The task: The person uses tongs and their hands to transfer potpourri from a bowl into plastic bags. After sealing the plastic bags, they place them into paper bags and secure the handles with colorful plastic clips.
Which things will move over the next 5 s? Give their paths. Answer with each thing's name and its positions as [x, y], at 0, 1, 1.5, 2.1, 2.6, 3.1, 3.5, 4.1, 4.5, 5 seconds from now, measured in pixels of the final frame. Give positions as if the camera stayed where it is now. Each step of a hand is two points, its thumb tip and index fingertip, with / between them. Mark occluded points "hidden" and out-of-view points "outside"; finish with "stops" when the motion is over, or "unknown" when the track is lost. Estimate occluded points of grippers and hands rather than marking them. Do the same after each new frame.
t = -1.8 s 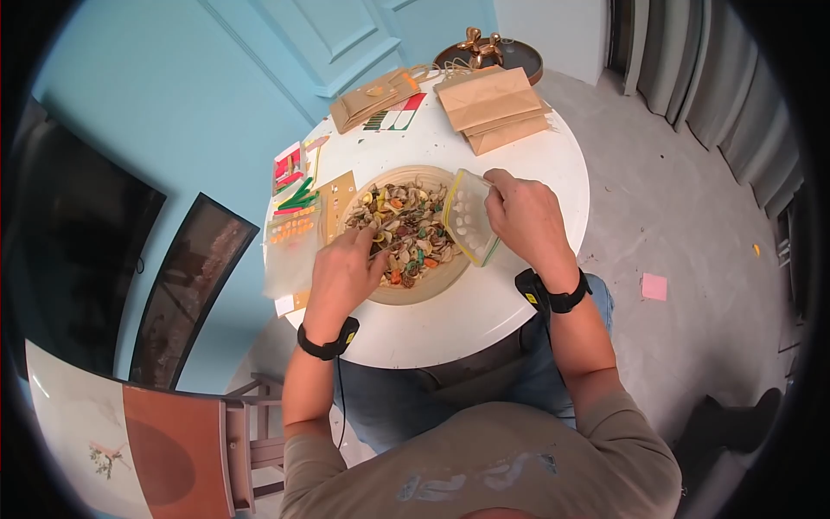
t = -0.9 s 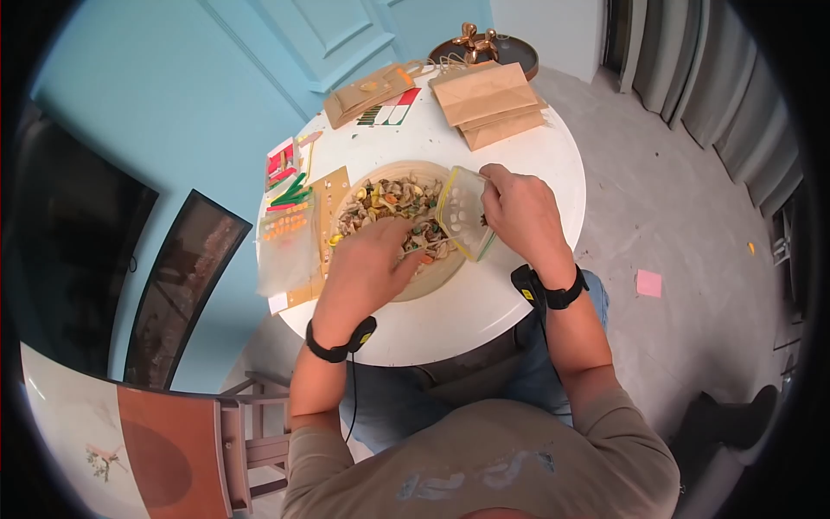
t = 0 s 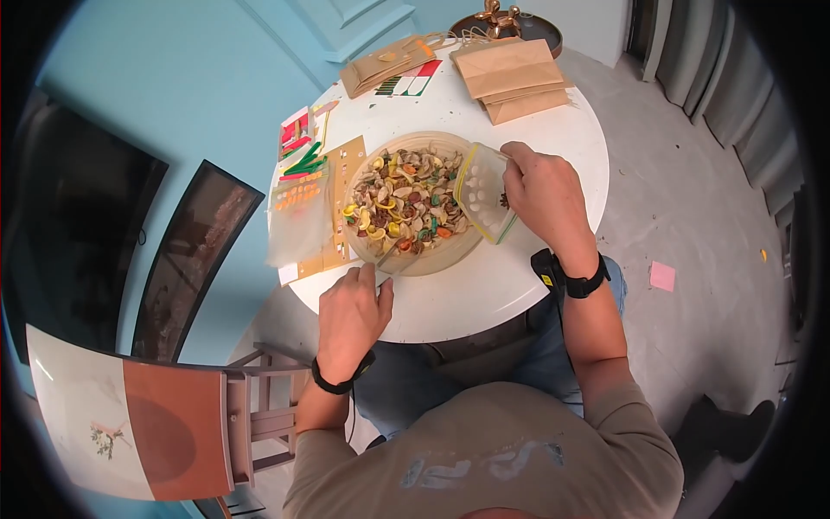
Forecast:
clear zip bag with yellow-green rim: [486, 193] [475, 207] [465, 211] [463, 207] stops
small metal tongs: [381, 258] [429, 208] [369, 236] [377, 228] [439, 213] [341, 231] [353, 231] [346, 225] [345, 235] [347, 233]
left hand: [386, 285]/[372, 271] [426, 237]/[414, 215] [367, 260]/[352, 243] [378, 246]/[365, 247] [430, 241]/[421, 219] [344, 248]/[329, 238] [350, 251]/[337, 239] [338, 245]/[328, 238] [341, 255]/[326, 247] [340, 250]/[331, 243]
right hand: [512, 165]/[507, 155] [488, 176]/[486, 173] [484, 177]/[480, 169] [482, 173]/[478, 167] [486, 169]/[485, 167] [493, 171]/[491, 167] [489, 171]/[487, 167] stops

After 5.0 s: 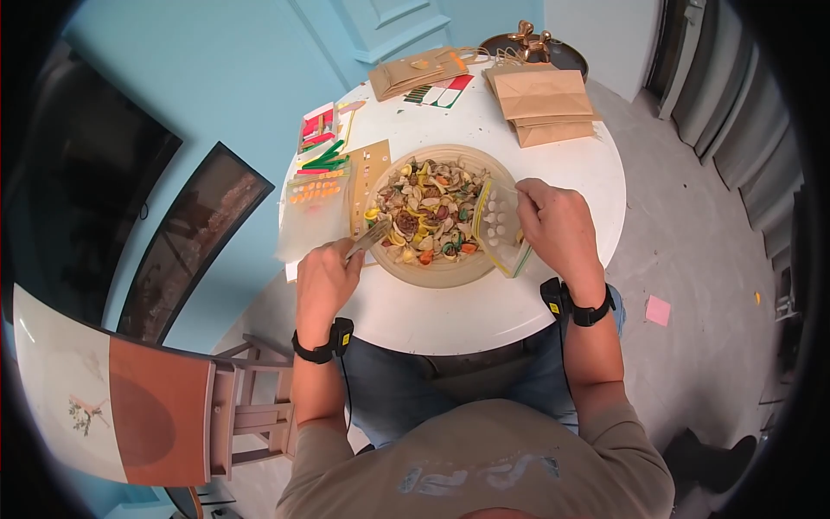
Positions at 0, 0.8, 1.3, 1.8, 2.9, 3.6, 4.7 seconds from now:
small metal tongs: [370, 237] [456, 248] [403, 221] [410, 211] [418, 203] [486, 242] [403, 228]
left hand: [361, 254]/[352, 245] [459, 264]/[450, 244] [403, 229]/[386, 229] [397, 231]/[386, 231] [405, 221]/[397, 208] [482, 266]/[475, 247] [395, 247]/[387, 236]

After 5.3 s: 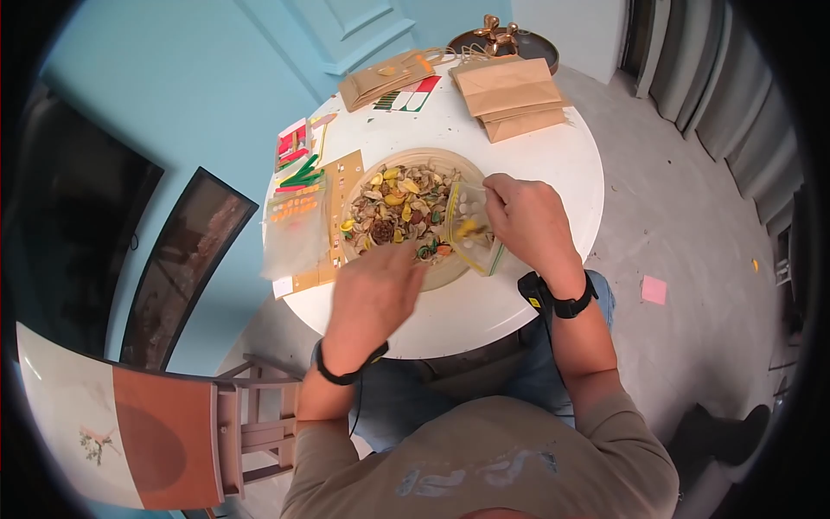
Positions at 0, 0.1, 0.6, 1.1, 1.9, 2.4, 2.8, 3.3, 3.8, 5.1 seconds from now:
clear zip bag with yellow-green rim: [475, 227] [475, 226] [477, 224] [476, 224] [484, 218] [496, 206] [497, 207] [484, 214] stops
small metal tongs: [434, 247] [455, 247] [405, 232] [405, 231] [432, 238] [431, 215] [425, 212] [449, 221] [394, 219] [460, 226]
left hand: [422, 268]/[411, 248] [443, 270]/[434, 247] [395, 251]/[382, 240] [402, 243]/[392, 239] [428, 261]/[414, 240] [426, 231]/[407, 229] [413, 227]/[401, 231] [437, 246]/[429, 228] [396, 234]/[377, 231] [444, 251]/[434, 233]
right hand: [493, 193]/[492, 189] [494, 191]/[493, 188] [500, 188]/[501, 191] [497, 190]/[498, 190] [512, 182]/[508, 178] [529, 175]/[525, 168] [528, 175]/[524, 170] [507, 181]/[506, 177] [511, 181]/[510, 179] [503, 184]/[506, 187]

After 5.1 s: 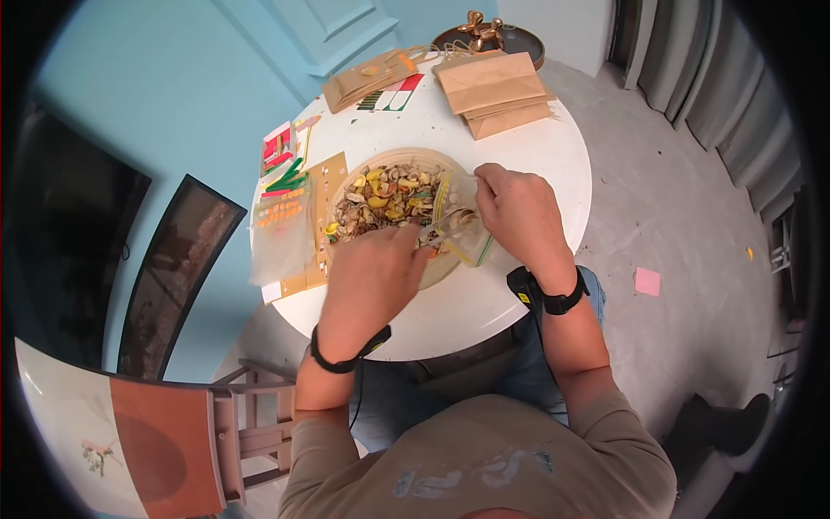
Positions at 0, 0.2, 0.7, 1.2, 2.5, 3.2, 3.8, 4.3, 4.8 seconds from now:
small metal tongs: [441, 227] [423, 234] [371, 245] [380, 227] [382, 259] [394, 231] [408, 224] [375, 224] [380, 234]
left hand: [426, 253]/[415, 235] [426, 252]/[412, 229] [371, 265]/[358, 248] [377, 245]/[364, 243] [386, 268]/[371, 259] [388, 242]/[376, 246] [394, 245]/[384, 234] [372, 252]/[355, 238] [379, 249]/[363, 243]

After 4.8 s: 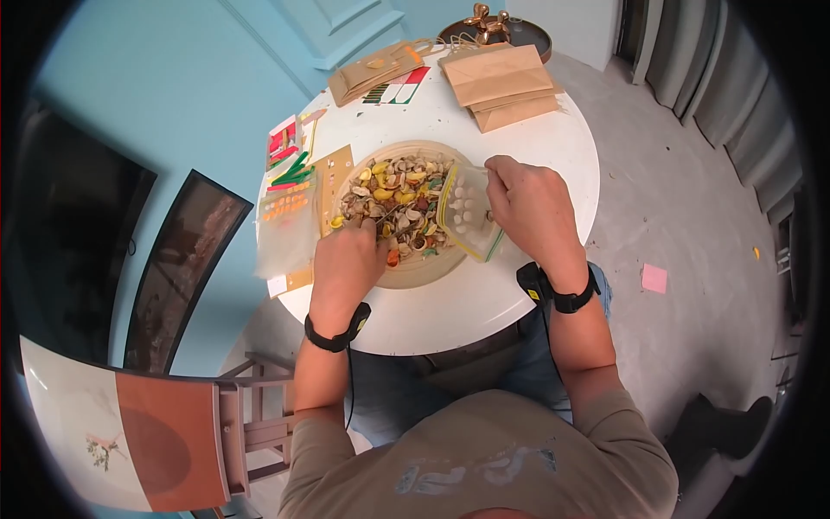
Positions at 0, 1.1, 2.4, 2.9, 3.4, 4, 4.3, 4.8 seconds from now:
small metal tongs: [385, 227] [435, 212] [394, 214] [402, 218] [384, 211] [405, 200] [402, 200] [424, 219]
left hand: [384, 242]/[368, 236] [416, 238]/[408, 220] [386, 222]/[374, 221] [388, 236]/[380, 223] [382, 228]/[369, 205] [392, 199]/[385, 200] [386, 203]/[379, 207] [405, 239]/[400, 224]

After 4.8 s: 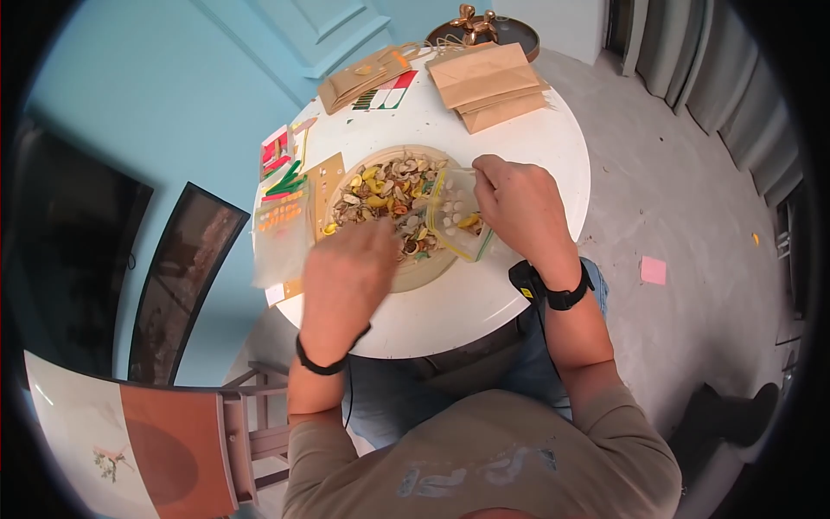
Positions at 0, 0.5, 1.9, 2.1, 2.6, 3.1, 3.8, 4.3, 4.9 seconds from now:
small metal tongs: [410, 223] [371, 227] [365, 228] [389, 228] [390, 230] [391, 211] [389, 214] [374, 222] [370, 222]
left hand: [392, 244]/[386, 229] [367, 248]/[353, 228] [355, 243]/[347, 238] [371, 246]/[361, 231] [383, 250]/[369, 228] [387, 230]/[372, 222] [378, 223]/[367, 222] [369, 241]/[360, 221] [366, 239]/[353, 217]

